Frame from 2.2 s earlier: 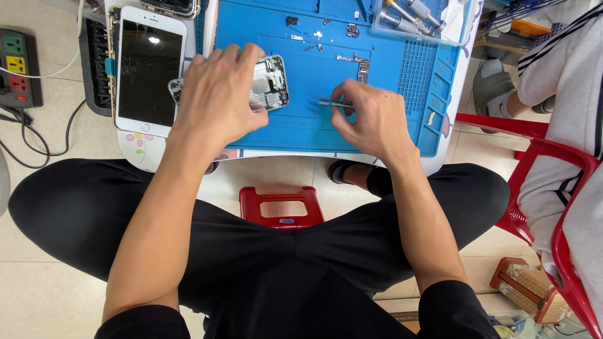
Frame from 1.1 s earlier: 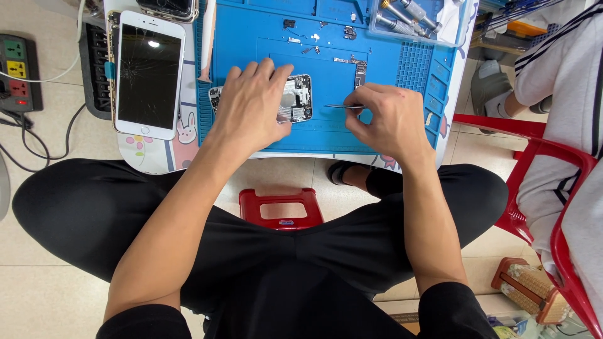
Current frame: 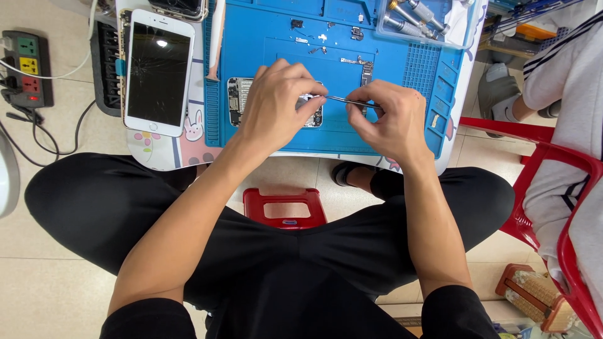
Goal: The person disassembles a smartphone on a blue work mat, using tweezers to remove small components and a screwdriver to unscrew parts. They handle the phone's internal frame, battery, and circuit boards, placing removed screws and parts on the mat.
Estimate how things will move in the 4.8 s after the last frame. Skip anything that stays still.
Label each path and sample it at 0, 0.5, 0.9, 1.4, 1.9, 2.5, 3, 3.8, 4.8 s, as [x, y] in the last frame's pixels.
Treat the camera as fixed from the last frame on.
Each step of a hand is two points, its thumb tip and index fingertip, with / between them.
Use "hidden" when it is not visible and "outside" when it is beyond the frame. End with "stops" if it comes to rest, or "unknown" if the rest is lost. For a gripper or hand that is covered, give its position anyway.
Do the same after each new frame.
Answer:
opened smartphone frame: [275, 103] [275, 103] [275, 103] [275, 103] [293, 103] stops
curved metal tweezers: [352, 102] [371, 89] [378, 88] [409, 71] [403, 76] [363, 60] [332, 54] stops
left hand: [326, 101]/[326, 92] [269, 14]/[262, 19] [276, 27]/[269, 11] [286, 138]/[281, 75] [274, 120]/[284, 80] [283, 128]/[290, 77] [282, 125]/[289, 78] stops
right hand: [355, 104]/[348, 104] [368, 94]/[368, 92] [375, 91]/[374, 91] [403, 75]/[408, 73] [398, 79]/[403, 77] [355, 87]/[358, 45] [314, 49]/[315, 44] [311, 48]/[310, 46] [312, 49]/[309, 48]

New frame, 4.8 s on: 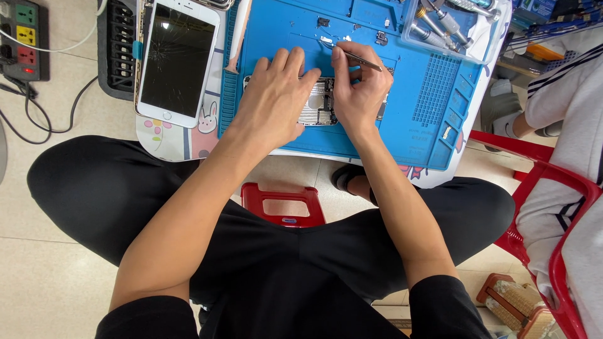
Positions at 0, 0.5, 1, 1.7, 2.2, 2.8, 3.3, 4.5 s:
opened smartphone frame: [315, 102] [303, 111] [306, 114] [320, 102] [335, 99] [338, 91] [348, 100] [355, 97]
curved metal tweezers: [354, 57] [318, 45] [318, 43] [443, 101] [457, 104] [424, 98] [413, 102] [391, 86]
left hand: [296, 120]/[307, 79] [293, 125]/[296, 87] [292, 114]/[298, 86] [292, 120]/[298, 89] [308, 122]/[326, 86] [316, 121]/[327, 118] [315, 120]/[347, 92] [330, 100]/[354, 81]
right hand: [339, 49]/[336, 48] [304, 38]/[300, 34] [304, 37]/[301, 33] [427, 85]/[421, 83] [451, 110]/[451, 97] [422, 104]/[429, 91] [411, 115]/[393, 117] [368, 95]/[367, 88]

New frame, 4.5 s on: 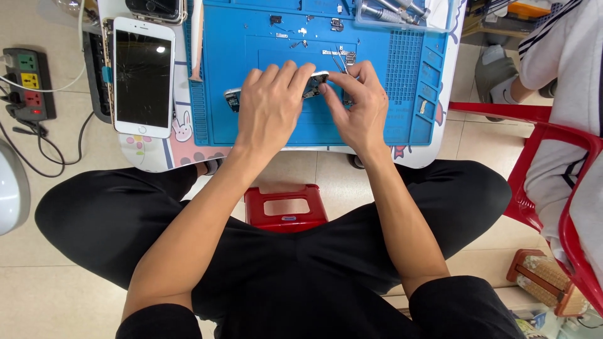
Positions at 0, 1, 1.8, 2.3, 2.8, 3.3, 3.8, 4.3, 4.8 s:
curved metal tweezers: [344, 70] [358, 119] [338, 114] [338, 115] [336, 114] [337, 115] [336, 115] [369, 115] [427, 93]
left hand: [294, 94]/[309, 71] [299, 81]/[307, 79] [292, 76]/[304, 72] [291, 77]/[302, 75] [300, 84]/[305, 69] [303, 89]/[305, 65] [292, 77]/[298, 73] [291, 76]/[298, 76] [282, 78]/[297, 77]
right hand: [325, 82]/[322, 76] [337, 105]/[330, 108] [321, 105]/[317, 99] [320, 105]/[316, 99] [319, 105]/[315, 100] [319, 104]/[314, 100] [318, 105]/[313, 100] [351, 101]/[348, 95] [415, 84]/[422, 72]

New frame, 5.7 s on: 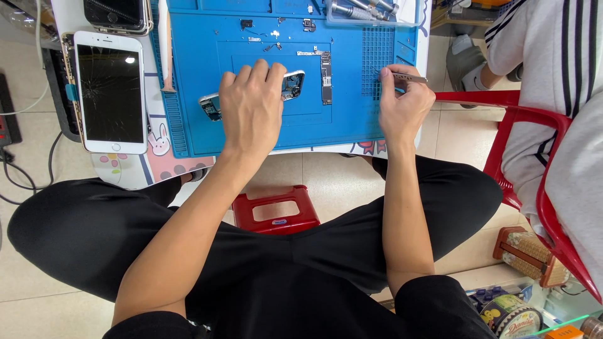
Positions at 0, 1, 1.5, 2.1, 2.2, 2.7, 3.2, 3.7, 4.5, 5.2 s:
curved metal tweezers: [405, 76] [405, 77] [365, 99] [333, 111] [338, 110] [329, 119] [327, 120] [326, 121] [326, 108] [322, 105]
right hand: [386, 69]/[383, 71] [388, 69]/[384, 66] [335, 94]/[333, 96] [314, 107]/[313, 106] [318, 107]/[317, 105] [313, 112]/[311, 110] [312, 113]/[310, 111] [312, 115]/[310, 113] [310, 107]/[307, 105] [302, 102]/[301, 100]

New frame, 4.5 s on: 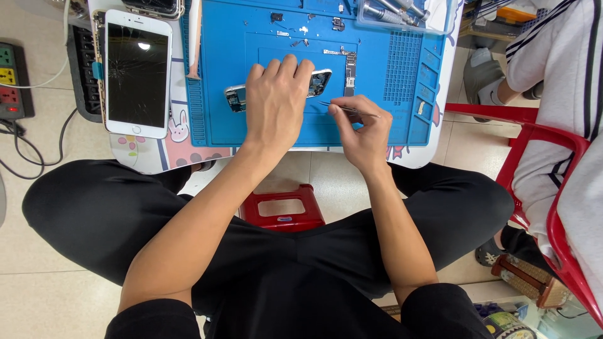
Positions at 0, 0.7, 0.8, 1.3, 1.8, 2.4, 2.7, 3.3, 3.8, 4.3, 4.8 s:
curved metal tweezers: [349, 108] [344, 105] [344, 105] [342, 105] [344, 105] [367, 109] [378, 115] [366, 128] stops
left hand: [293, 76]/[302, 73] [294, 76]/[302, 78] [296, 76]/[302, 76] [294, 77]/[302, 77] [292, 77]/[301, 77] [296, 76]/[303, 72] [292, 77]/[303, 70] [299, 89]/[306, 67] [305, 96]/[310, 61] [305, 88]/[317, 53] [307, 84]/[317, 46]
right hand: [333, 106]/[330, 104] [326, 100]/[324, 98] [325, 100]/[324, 98] [325, 100]/[322, 98] [324, 99]/[323, 98] [344, 101]/[342, 100] [369, 112]/[369, 102] [382, 114]/[360, 93] [414, 20]/[416, 8] [416, 9]/[421, 1] [424, 7]/[419, 6]

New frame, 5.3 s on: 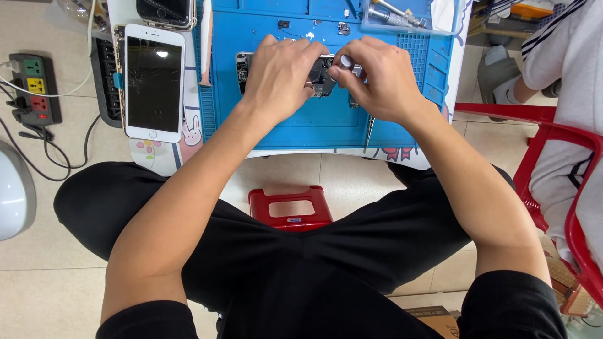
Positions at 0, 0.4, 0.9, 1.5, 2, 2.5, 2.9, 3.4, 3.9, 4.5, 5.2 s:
left hand: [312, 87]/[322, 53] [310, 85]/[321, 57] [311, 85]/[319, 62] [312, 84]/[320, 61] [313, 86]/[321, 59] [312, 84]/[321, 59] [313, 84]/[321, 59] [314, 86]/[321, 59] [313, 84]/[321, 59] [314, 82]/[312, 58] [314, 86]/[301, 54]
right hand: [333, 68]/[340, 68] [332, 61]/[339, 65] [332, 59]/[340, 62] [331, 64]/[339, 65] [332, 63]/[341, 65] [331, 65]/[340, 65] [331, 64]/[340, 66] [332, 63]/[342, 65] [332, 64]/[340, 65] [325, 53]/[320, 49] [327, 52]/[310, 46]

